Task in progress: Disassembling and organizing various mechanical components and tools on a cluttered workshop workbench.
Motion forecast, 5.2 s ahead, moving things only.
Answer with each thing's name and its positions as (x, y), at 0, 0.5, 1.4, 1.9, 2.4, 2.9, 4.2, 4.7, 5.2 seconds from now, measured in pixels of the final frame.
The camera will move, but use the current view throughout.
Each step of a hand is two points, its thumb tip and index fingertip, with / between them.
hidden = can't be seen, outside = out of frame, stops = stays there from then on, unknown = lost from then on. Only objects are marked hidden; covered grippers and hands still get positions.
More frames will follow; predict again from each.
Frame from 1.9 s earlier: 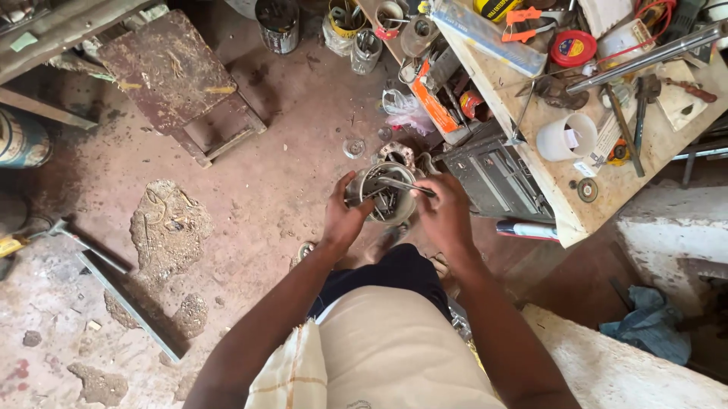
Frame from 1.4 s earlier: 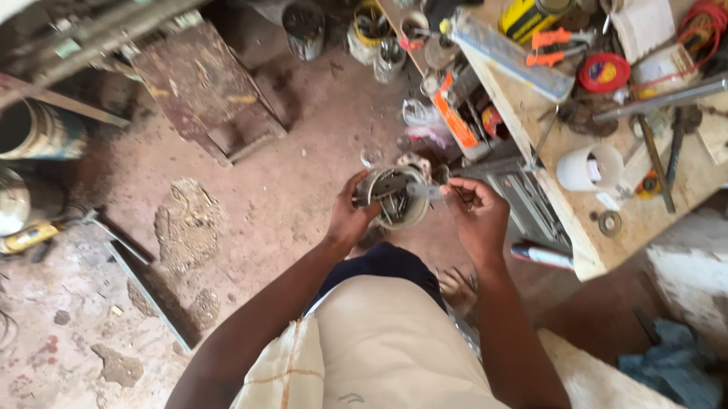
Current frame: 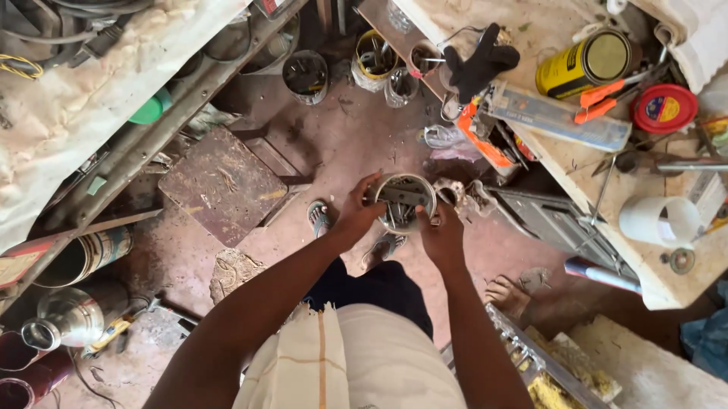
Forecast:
small round tub of metal parts: (403, 203) (385, 167) (362, 147) (350, 142) (350, 153) stops
flat metal plate with holes: (402, 197) (384, 172) (362, 148) (349, 143) (348, 150) (348, 150) (348, 150) (348, 150) hidden
clear plastic jar of tools: (400, 87) (400, 87) (400, 87) (397, 106) (371, 143) stops
long double ring spanner: hidden hidden hidden (401, 117) (386, 145) (375, 145) (363, 126) (337, 144) (338, 143)
left hand: (384, 208)/(380, 174) (371, 183)/(360, 166) (358, 160)/(355, 160) (344, 152)/(342, 152) (345, 153)/(341, 148) (351, 154)/(349, 147) (358, 144)/(355, 142) (340, 144)/(342, 143) (341, 146)/(342, 143)
right hand: (417, 208)/(425, 201) (401, 182)/(401, 178) (377, 141)/(386, 127) (387, 117)/(389, 114) (379, 156)/(379, 153) (381, 144)/(386, 136) (377, 136)/(377, 132) (369, 150)/(364, 143) (375, 150)/(369, 144)

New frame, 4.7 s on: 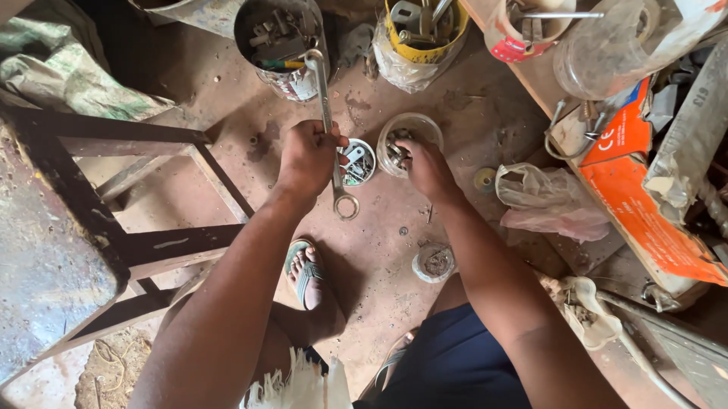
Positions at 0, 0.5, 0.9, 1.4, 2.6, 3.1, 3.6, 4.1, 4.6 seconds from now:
long double ring spanner: (330, 134) (331, 131) (343, 121) (357, 115) (330, 122) (328, 117) (340, 109) (333, 97) (305, 104)
large open-ended spanner: hidden (401, 153) (412, 139) (426, 139) (337, 150) (335, 147) (354, 143) (349, 134) (324, 141)
slim combination spanner: hidden hidden hidden hidden (398, 159) (407, 142) (409, 92) (349, 117) (318, 126)
left hand: (336, 133)/(341, 132) (336, 138)/(340, 132) (346, 133)/(351, 126) (362, 129)/(367, 128) (357, 120)/(334, 135) (348, 114)/(336, 124) (360, 93)/(366, 117) (350, 95)/(356, 116) (325, 103)/(326, 115)
right hand: (405, 158)/(396, 139) (417, 157)/(405, 143) (431, 124)/(429, 115) (470, 92)/(476, 73) (393, 162)/(391, 162) (431, 127)/(423, 127) (456, 136)/(448, 120) (381, 185)/(377, 173) (421, 155)/(415, 144)

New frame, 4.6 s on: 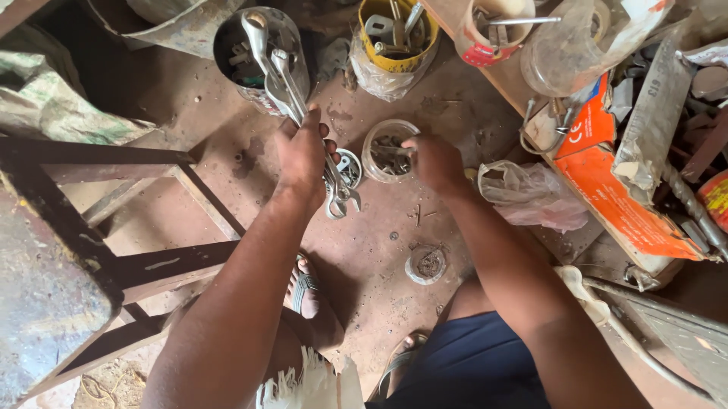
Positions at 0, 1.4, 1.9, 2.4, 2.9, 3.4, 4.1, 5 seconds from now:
long double ring spanner: (296, 111) (294, 103) (323, 101) (324, 106) (305, 107) (311, 116) (309, 112) (348, 118)
large open-ended spanner: (316, 145) (316, 146) (338, 138) (344, 143) (330, 145) (328, 150) (325, 145) (361, 152)
slim combination spanner: (309, 131) (306, 127) (332, 126) (335, 133) (317, 126) (317, 134) (317, 132) (356, 145)
medium steel spanner: (398, 151) (386, 86) (343, 116) (342, 132) (325, 131) (324, 139) (323, 134) (363, 142)
short open-ended spanner: hidden hidden hidden hidden hidden hidden (418, 121) (400, 157)
left hand: (315, 108)/(317, 120) (308, 89)/(315, 115) (332, 90)/(342, 103) (339, 98)/(349, 112) (330, 99)/(323, 122) (328, 108)/(321, 127) (323, 103)/(325, 118) (363, 110)/(389, 118)
right hand: (414, 155)/(408, 144) (430, 126)/(422, 114) (363, 176)/(367, 141) (415, 140)/(407, 130) (424, 141)/(420, 131) (389, 146)/(385, 140) (429, 119)/(426, 111) (401, 169)/(401, 154)

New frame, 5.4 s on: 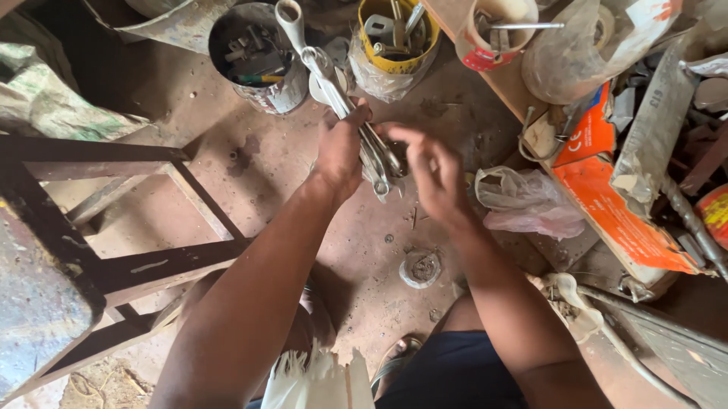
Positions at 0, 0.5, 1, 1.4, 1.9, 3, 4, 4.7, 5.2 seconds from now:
long double ring spanner: (336, 99) (378, 107) (415, 144) (417, 153) (415, 156) (403, 151) hidden hidden hidden
left hand: (367, 102)/(371, 111) (399, 133)/(401, 130) (409, 166)/(406, 159) (415, 169)/(416, 147) (382, 156)/(389, 132) (380, 196)/(370, 192) (413, 181)/(403, 126) unknown
right hand: (404, 153)/(390, 140) (431, 155)/(434, 143) (407, 172)/(418, 142) (402, 161)/(419, 138) (408, 161)/(415, 143) (429, 162)/(421, 151) (621, 155)/(570, 104) unknown

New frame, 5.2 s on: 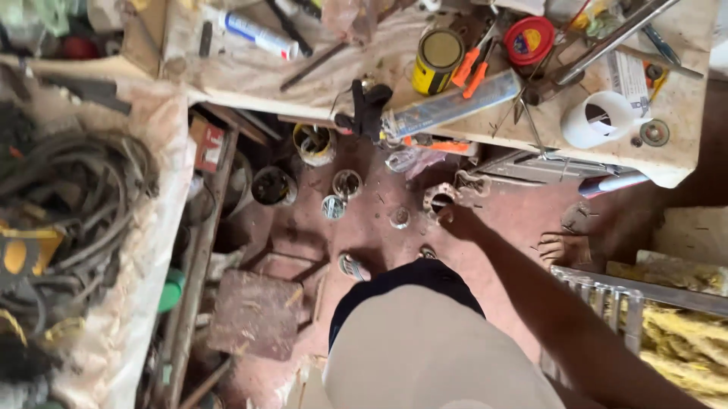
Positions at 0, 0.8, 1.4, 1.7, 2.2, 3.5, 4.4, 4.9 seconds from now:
yellow tin can: (437, 61) (437, 61) (425, 63) (427, 67) (379, 57) (377, 53) (373, 48) (374, 47)
orange-handled rivet tool: (474, 62) (474, 62) (469, 54) (480, 72) (463, 76) (448, 46) stops
left hand: (55, 378)/(87, 355) (376, 116)/(378, 108) (450, 40)/outside (449, 46)/outside (405, 38)/outside outside outside outside
right hand: (443, 220)/(443, 215) (468, 81)/(478, 74) (461, 45)/(494, 42) (478, 59)/(478, 68) (458, 81)/(478, 71) outside outside outside

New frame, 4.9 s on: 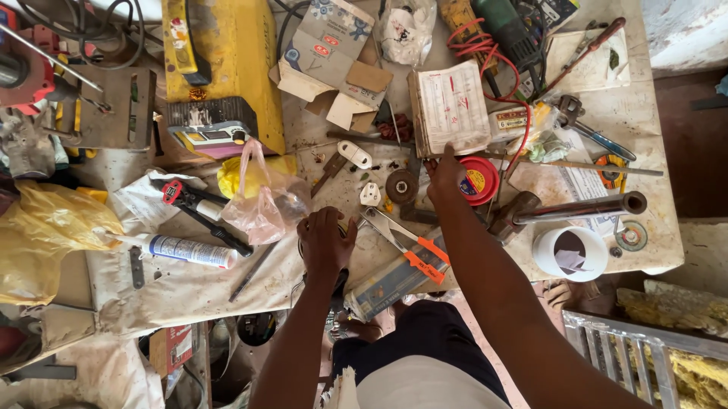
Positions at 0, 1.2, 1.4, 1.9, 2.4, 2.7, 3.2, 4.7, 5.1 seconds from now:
worn paper notebook: (450, 109) (431, 113) (381, 93) (327, 70) (327, 62) stops
flattened printed cardboard box: (331, 59) (331, 59) (331, 59) (331, 59) (331, 59) (331, 27) (340, 18) (333, 40) (333, 40)
black magnifying glass: hidden hidden hidden hidden hidden hidden (382, 106) (362, 76) (177, 102)
left hand: (352, 220)/(339, 217) (352, 214)/(339, 215) (352, 215)/(339, 214) (345, 215)/(333, 212) (345, 214)/(333, 212) (346, 214)/(335, 212) (349, 214)/(337, 212) (343, 218)/(332, 218) (338, 219)/(325, 221)
right hand: (450, 142)/(441, 148) (423, 138)/(420, 138) (373, 127)/(376, 123) (356, 106)/(374, 117) (346, 70)/(386, 89) (363, 56)/(385, 51) (377, 29)/(383, 18) (362, 84)/(362, 72) (212, 111)/(176, 68)

